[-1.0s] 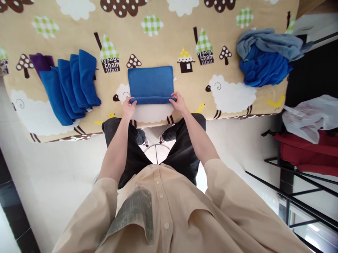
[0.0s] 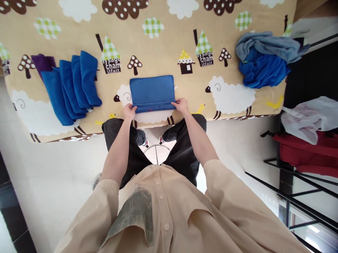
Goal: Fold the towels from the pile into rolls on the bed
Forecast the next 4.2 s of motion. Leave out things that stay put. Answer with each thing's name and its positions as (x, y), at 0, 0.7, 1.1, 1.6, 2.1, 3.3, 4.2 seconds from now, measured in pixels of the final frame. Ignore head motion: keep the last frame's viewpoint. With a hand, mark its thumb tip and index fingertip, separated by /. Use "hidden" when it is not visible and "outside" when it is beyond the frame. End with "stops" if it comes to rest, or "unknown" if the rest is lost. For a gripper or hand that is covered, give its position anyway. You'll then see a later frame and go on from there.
blue towel: (153, 93) (152, 94) (152, 93) (152, 93) (151, 102) stops
left hand: (136, 107)/(134, 106) (134, 108)/(133, 105) (141, 112)/(142, 105) (137, 110)/(142, 103) (135, 120)/(140, 113) (132, 110)/(132, 111) (132, 111)/(131, 108)
right hand: (170, 101)/(174, 103) (174, 102)/(175, 100) (169, 110)/(166, 103) (172, 106)/(166, 102) (173, 114)/(168, 110) (169, 104)/(171, 106) (173, 104)/(173, 104)

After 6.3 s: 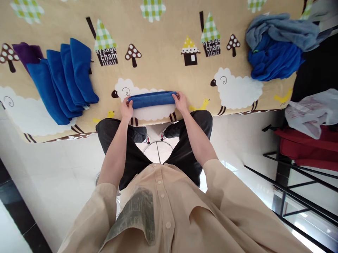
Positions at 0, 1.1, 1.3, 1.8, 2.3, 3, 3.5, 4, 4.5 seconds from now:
blue towel: (153, 99) (149, 97) (136, 87) (76, 98) (65, 106) (77, 103) (76, 91) stops
left hand: (133, 98)/(131, 98) (136, 88)/(133, 89) (127, 83)/(122, 78) (49, 109)/(46, 94) (60, 112)/(53, 100) (56, 111)/(52, 100) (45, 125)/(31, 112) (114, 120)/(117, 117) (115, 125)/(117, 120)

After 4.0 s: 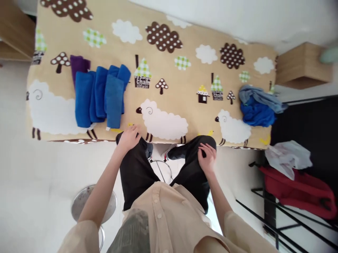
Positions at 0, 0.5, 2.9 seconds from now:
gray-blue towel: (260, 96) (260, 96) (258, 104)
left hand: (139, 132)/(141, 129) (141, 137)/(141, 133) (139, 130)/(132, 124)
right hand: (201, 150)/(198, 149) (203, 147)/(199, 146) (223, 121)/(217, 120)

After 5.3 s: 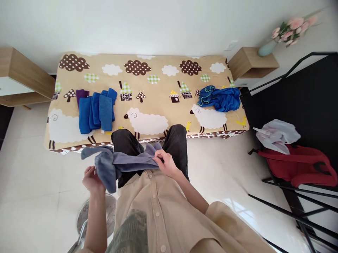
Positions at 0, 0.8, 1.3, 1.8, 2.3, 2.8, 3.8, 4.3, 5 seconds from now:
gray-blue towel: (124, 162) (152, 168) (141, 169) (137, 163) (138, 165) (140, 166) (135, 165) (140, 150) (167, 108)
right hand: (153, 158)/(154, 159) (182, 156)/(185, 157) (193, 165)/(197, 171) (212, 159)/(210, 160) (209, 167)/(211, 168) (212, 168)/(212, 169) (207, 172)/(206, 169) (210, 126)/(209, 125) (239, 103)/(241, 102)

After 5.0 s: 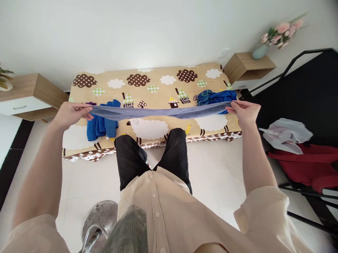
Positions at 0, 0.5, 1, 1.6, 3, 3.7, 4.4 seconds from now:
gray-blue towel: (161, 112) (162, 116) (161, 93) (157, 121) (156, 118) (153, 118) (153, 117)
left hand: (93, 109)/(92, 108) (112, 102)/(112, 103) unknown
right hand: (230, 103)/(231, 102) (211, 98)/(213, 98) (210, 95)/(208, 93) (191, 128)/(190, 129) (189, 100)/(190, 101) (174, 107)/(176, 103) (185, 118)/(187, 114)

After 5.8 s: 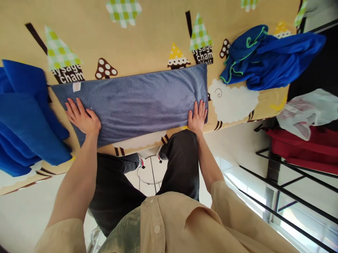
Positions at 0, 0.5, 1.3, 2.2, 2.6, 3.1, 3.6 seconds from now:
gray-blue towel: (140, 107) (143, 106) (144, 105) (150, 104) (156, 102) (156, 103) (148, 105)
left hand: (91, 111)/(78, 98) (137, 137)/(139, 134) (145, 140)/(150, 136) (102, 150)/(106, 146) (107, 147)/(107, 144) (109, 150)/(110, 148) (108, 132)/(98, 122)

